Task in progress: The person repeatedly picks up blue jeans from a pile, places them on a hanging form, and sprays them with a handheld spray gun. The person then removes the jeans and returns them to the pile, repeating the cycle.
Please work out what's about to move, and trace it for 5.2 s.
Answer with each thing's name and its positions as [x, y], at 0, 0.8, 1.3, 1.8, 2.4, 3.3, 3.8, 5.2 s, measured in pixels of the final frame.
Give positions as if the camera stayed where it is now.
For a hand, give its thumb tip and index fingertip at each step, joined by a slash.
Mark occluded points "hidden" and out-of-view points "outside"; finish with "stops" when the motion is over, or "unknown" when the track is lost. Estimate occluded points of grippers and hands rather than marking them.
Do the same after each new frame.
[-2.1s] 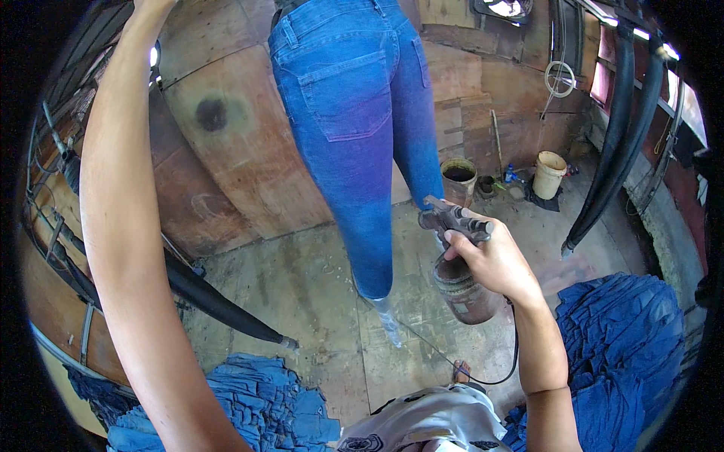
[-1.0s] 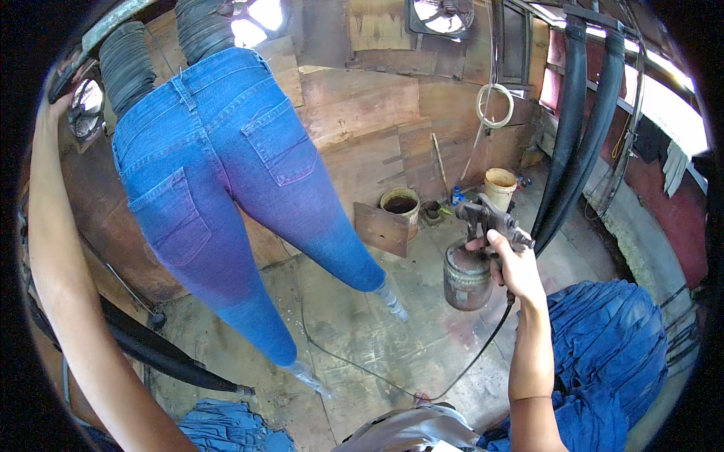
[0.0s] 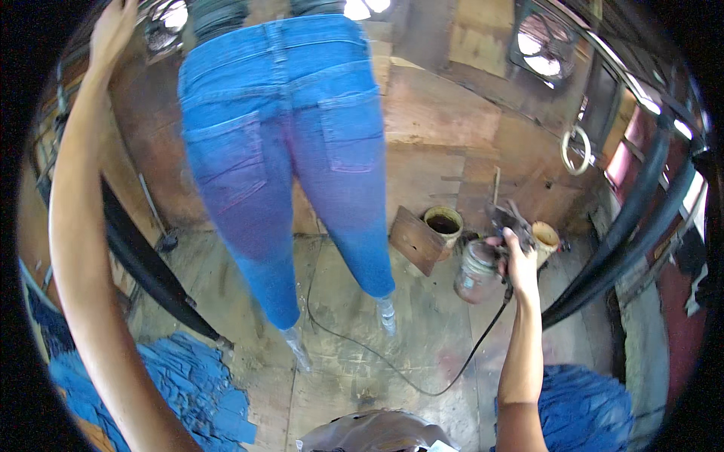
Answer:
metal spray gun with canister: [489, 251] [526, 254] stops
blue jeans: [288, 153] [333, 155] [338, 149] [332, 149] [369, 165] [371, 170] [334, 193] [331, 301]
right hand: [509, 229]/[502, 231] [377, 316]/[407, 283] [364, 301]/[388, 291] [371, 337]/[393, 327] [405, 330]/[401, 328] [398, 354]/[398, 353] [429, 333]/[426, 329] [429, 363]/[423, 359]

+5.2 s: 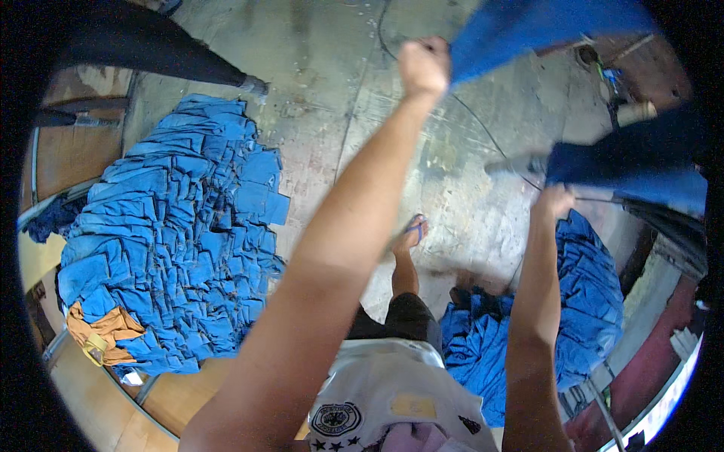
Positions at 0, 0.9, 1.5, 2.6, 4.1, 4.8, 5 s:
blue jeans: [566, 45] [327, 217] [369, 242] [626, 404] [572, 303] stops
blue jeans: hidden hidden hidden [529, 432] [501, 373] [545, 352] [500, 348]
left hand: [438, 36]/[436, 52] [290, 286]/[283, 292] [301, 282]/[304, 274] [636, 354]/[629, 346] [378, 259]/[368, 255] [539, 339]/[555, 323] [504, 338]/[518, 324]
right hand: [559, 178]/[554, 169] [383, 260]/[384, 272] [403, 292]/[408, 299] [588, 449]/[589, 440] [466, 412]/[454, 398] [504, 427]/[511, 425] [489, 428]/[499, 424]

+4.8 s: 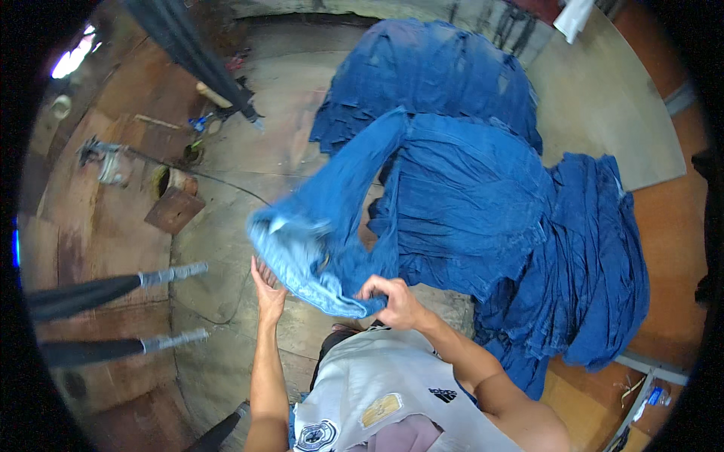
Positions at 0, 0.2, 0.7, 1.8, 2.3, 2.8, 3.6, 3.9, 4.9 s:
blue jeans: [328, 232] [309, 308] [318, 356] [237, 313] [279, 305] [290, 288] [239, 366] [217, 327] [83, 329]
left hand: [287, 277]/[272, 264] [283, 321]/[276, 307] [290, 385]/[299, 386] [223, 349]/[230, 344] [298, 339]/[304, 336] [254, 280]/[260, 285] [229, 388]/[237, 387] [201, 369]/[215, 371] [63, 371]/[73, 376]
right hand: [362, 311]/[366, 295] [351, 339]/[348, 326] [320, 357]/[336, 343] [214, 277]/[220, 270] [259, 307]/[262, 302] [259, 233]/[260, 233] [207, 333]/[208, 332] [193, 297]/[202, 298] [40, 285]/[48, 282]

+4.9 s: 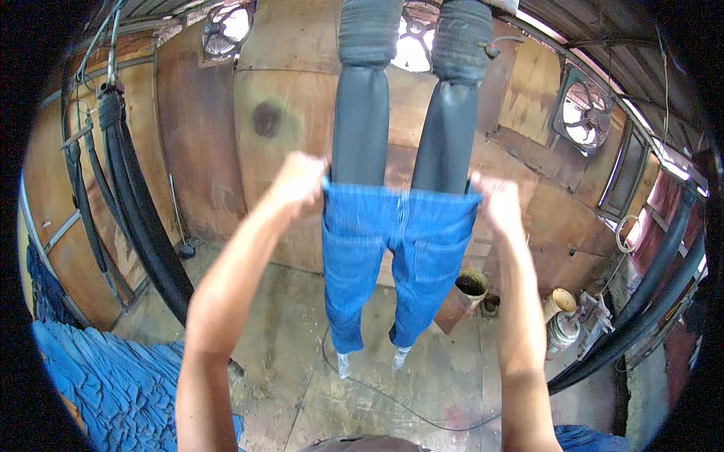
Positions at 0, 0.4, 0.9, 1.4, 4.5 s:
blue jeans: [394, 249] [374, 226] [416, 210] [425, 212] [453, 231]
black inflatable leg form: [402, 141] [402, 141] [402, 141] [402, 141] [459, 212]
left hand: [329, 157]/[319, 185] [327, 123]/[312, 121] [318, 31]/[338, 46] [284, 48]/[333, 54] [420, 57]/[415, 47]
right hand: [476, 176]/[476, 198] [480, 139]/[473, 140] [525, 93]/[502, 98] [498, 147]/[478, 148] [674, 126]/[674, 91]

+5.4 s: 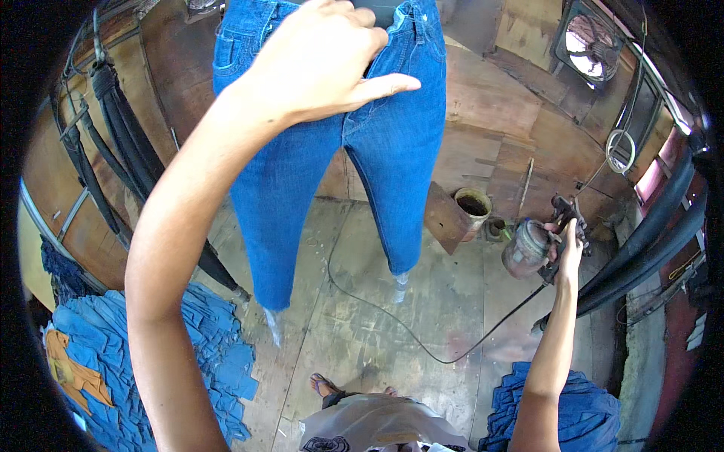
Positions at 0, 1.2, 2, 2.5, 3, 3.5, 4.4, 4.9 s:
metal spray gun with canister: [541, 240] [405, 362] [429, 313] [441, 307] [403, 262] [381, 322] [433, 291] [458, 306]
blue jeans: [334, 130] [396, 121] [349, 125] [351, 123] [357, 126] [361, 132] [355, 131] [352, 117]
black inflatable leg form: [334, 113] [397, 108] [350, 104] [351, 105] [366, 107] [371, 113] [361, 110] [357, 97]
left hand: [402, 78]/[362, 53] [399, 89]/[382, 68] [359, 81]/[336, 75] [360, 88]/[329, 75] [319, 16]/outside [338, 9]/outside outside outside
right hand: [573, 219]/[557, 221] [410, 341]/[421, 330] [431, 278]/[431, 272] [450, 284]/[444, 276] [404, 295]/[414, 243] [355, 306]/[368, 286] [420, 323]/[445, 268] [461, 276]/[461, 266]

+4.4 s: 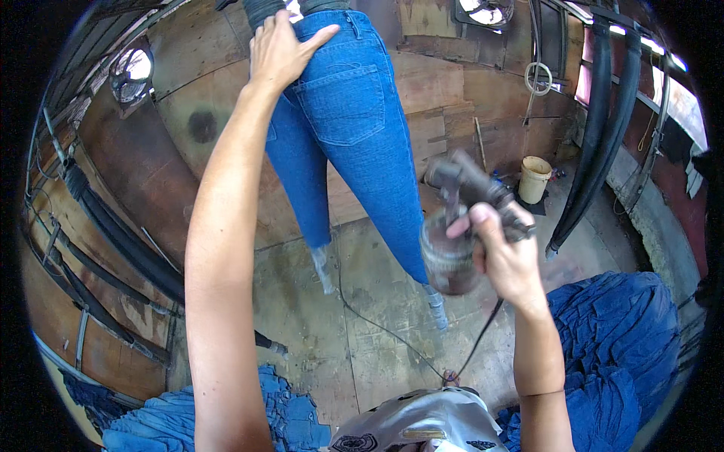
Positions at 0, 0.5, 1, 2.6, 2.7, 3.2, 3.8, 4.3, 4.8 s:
metal spray gun with canister: [459, 220] [482, 227] [450, 216] [429, 204] [425, 207] [411, 200] [486, 259] [520, 168] [497, 164]
blue jeans: [339, 141] [332, 131] [339, 144] [326, 147] [326, 148] [316, 146] [325, 124] [309, 137] [364, 109]
black inflatable leg form: [336, 124] [329, 115] [335, 128] [324, 130] [324, 132] [315, 130] [320, 108] [304, 121] [359, 97]
left hand: [334, 25]/[298, 10] [351, 21]/[315, 12] [348, 24]/[331, 24] outside outside outside outside [137, 24]/[124, 61] [292, 36]/[268, 1]
right hand: [472, 211]/[465, 181] [475, 186]/[470, 188] [446, 179]/[440, 173] [487, 187]/[456, 201] [474, 192]/[449, 206] [459, 168]/[435, 154] [474, 227]/[473, 237] [533, 144]/[520, 145] [508, 125]/[496, 138]

